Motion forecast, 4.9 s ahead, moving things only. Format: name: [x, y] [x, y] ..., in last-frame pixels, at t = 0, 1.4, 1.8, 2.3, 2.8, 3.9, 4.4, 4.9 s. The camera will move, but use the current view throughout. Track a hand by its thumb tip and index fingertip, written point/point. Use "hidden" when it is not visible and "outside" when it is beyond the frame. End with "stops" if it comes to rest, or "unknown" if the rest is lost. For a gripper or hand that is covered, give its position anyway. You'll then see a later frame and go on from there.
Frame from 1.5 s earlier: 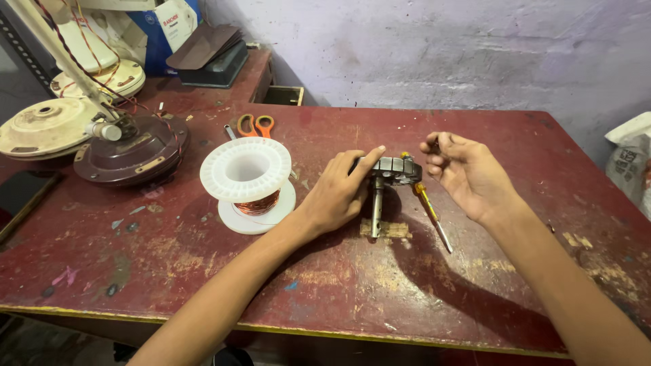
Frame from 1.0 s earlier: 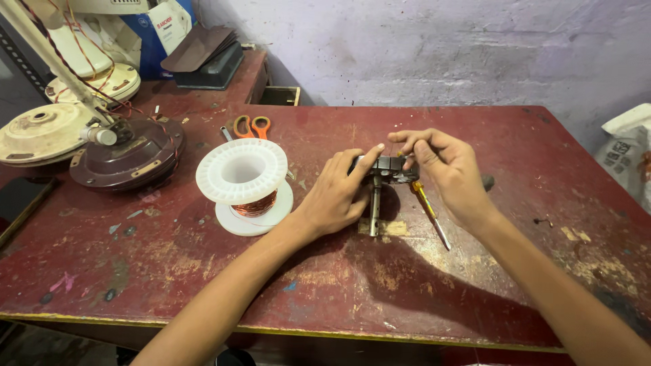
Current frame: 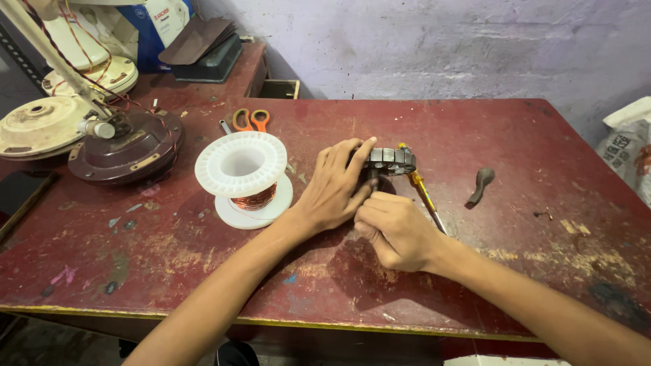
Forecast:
left hand: [373, 185]/[373, 140] [372, 172]/[378, 141] [366, 170]/[372, 146] [365, 170]/[373, 144] [355, 171]/[370, 149] stops
right hand: [360, 228]/[371, 230] [382, 179]/[382, 171] [367, 200]/[367, 195] [361, 215]/[368, 215] [378, 172]/[386, 190] [375, 186]/[370, 194] [367, 198]/[371, 214] [359, 219]/[362, 232]

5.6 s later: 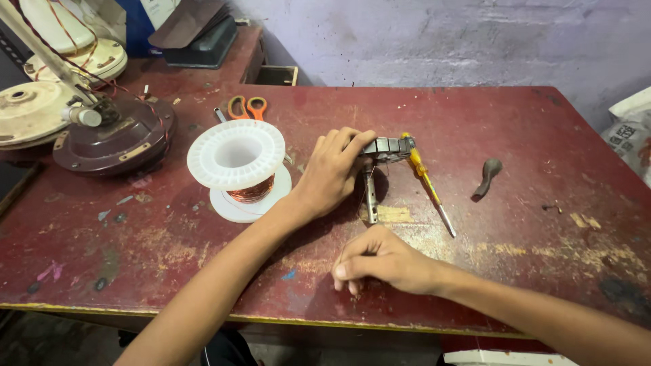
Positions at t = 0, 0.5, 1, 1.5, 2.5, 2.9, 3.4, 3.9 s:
metal fan stator with shaft: [370, 156] [374, 159] [352, 161] [352, 161] [352, 161] [352, 161] [352, 161] [357, 160]
left hand: [366, 164]/[373, 136] [371, 169]/[385, 139] [389, 183]/[393, 170] [381, 180]/[383, 166] [380, 188]/[381, 181] [381, 175]/[390, 141] [387, 180]/[387, 147] [376, 171]/[381, 146]
right hand: [341, 272]/[339, 286] [365, 243]/[365, 247] [396, 198]/[395, 199] [405, 153]/[405, 143] [389, 163]/[382, 147] [395, 157]/[391, 141] [402, 151]/[387, 158] [390, 159]/[379, 148]

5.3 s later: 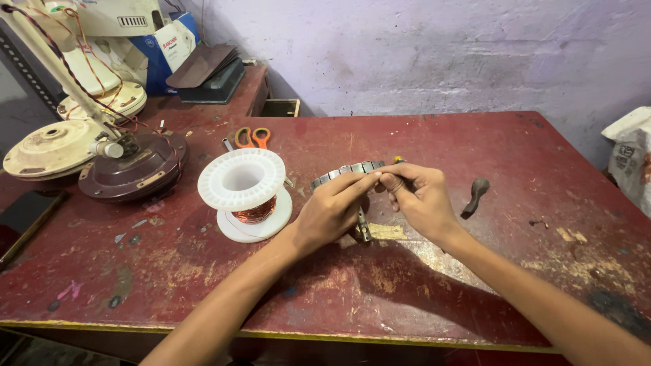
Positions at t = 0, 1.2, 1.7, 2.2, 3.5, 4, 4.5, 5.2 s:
left hand: [360, 198]/[376, 172] [368, 185]/[372, 174] [374, 185]/[376, 172] [372, 179]/[375, 173] [369, 182]/[374, 181] [372, 186]/[379, 180] [366, 184]/[366, 159] [354, 188]/[352, 160]
right hand: [383, 179]/[373, 175] [377, 184]/[376, 167] [386, 176]/[383, 163] [375, 185]/[380, 171] [373, 189]/[371, 175] [378, 181]/[380, 174] [406, 163]/[408, 166] [407, 161]/[396, 166]

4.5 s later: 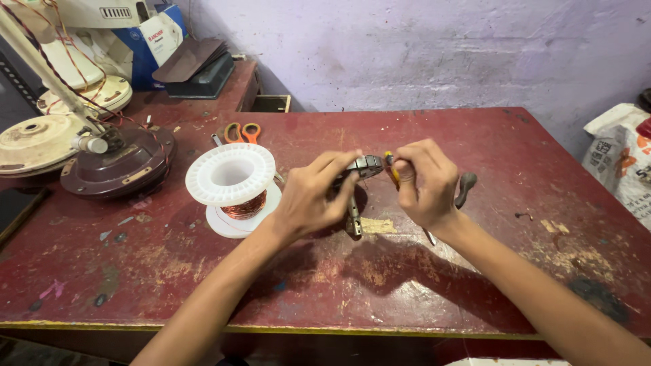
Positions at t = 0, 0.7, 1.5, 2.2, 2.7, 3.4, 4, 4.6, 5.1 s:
left hand: [357, 176]/[357, 152] [344, 181]/[343, 152] [351, 182]/[329, 146] [360, 196]/[339, 147] [359, 192]/[359, 163] [351, 180]/[353, 175] [355, 179]/[357, 155] [354, 177]/[354, 152] [346, 159]/[345, 150]
right hand: [396, 156]/[398, 159] [397, 154]/[387, 158] [412, 192]/[408, 196] [385, 233]/[378, 227] [374, 187]/[367, 180] [366, 181]/[363, 165] [389, 155]/[393, 150] [404, 151]/[412, 157] [358, 200]/[366, 195]

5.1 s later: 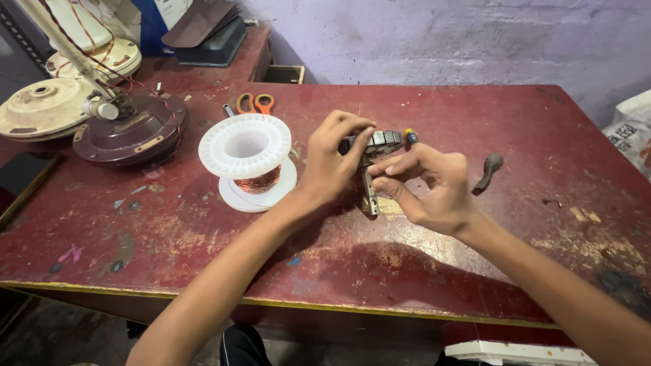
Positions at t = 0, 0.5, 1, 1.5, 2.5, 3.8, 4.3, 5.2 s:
metal fan stator with shaft: [366, 151] [365, 150] [363, 152] [365, 150] [368, 148] [375, 147] stops
left hand: [371, 134]/[370, 125] [372, 131]/[374, 123] [377, 124]/[376, 118] [365, 103]/[369, 103] [361, 126]/[359, 113] [374, 135]/[370, 130] [362, 142]/[371, 128] [382, 153]/[385, 148]
right hand: [382, 178]/[391, 173] [372, 185]/[385, 178] [372, 183]/[382, 177] [428, 122]/[437, 128] [435, 121]/[438, 124] [384, 173]/[389, 178] [408, 189]/[407, 161] [410, 147]/[405, 145]

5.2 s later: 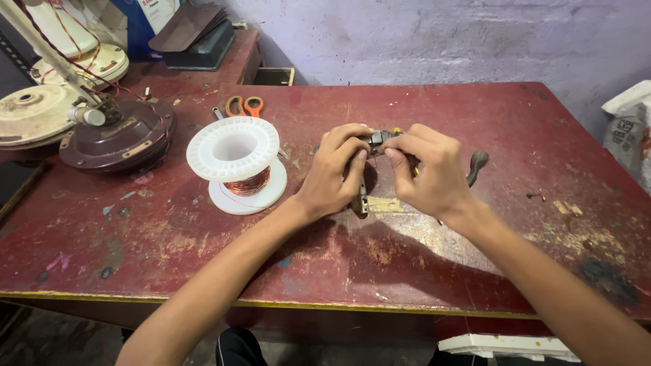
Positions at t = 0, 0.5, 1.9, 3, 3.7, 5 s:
metal fan stator with shaft: [360, 149] [354, 153] [345, 155] stops
left hand: [364, 156]/[367, 151] [374, 171]/[371, 162] [379, 177]/[395, 148] [370, 169]/[385, 153] [380, 175]/[388, 145] [378, 170]/[382, 157]
right hand: [391, 150]/[385, 148] [393, 149]/[393, 149] [401, 162]/[389, 156] [391, 169]/[387, 156] [405, 148]/[398, 147] [396, 172]/[388, 153]

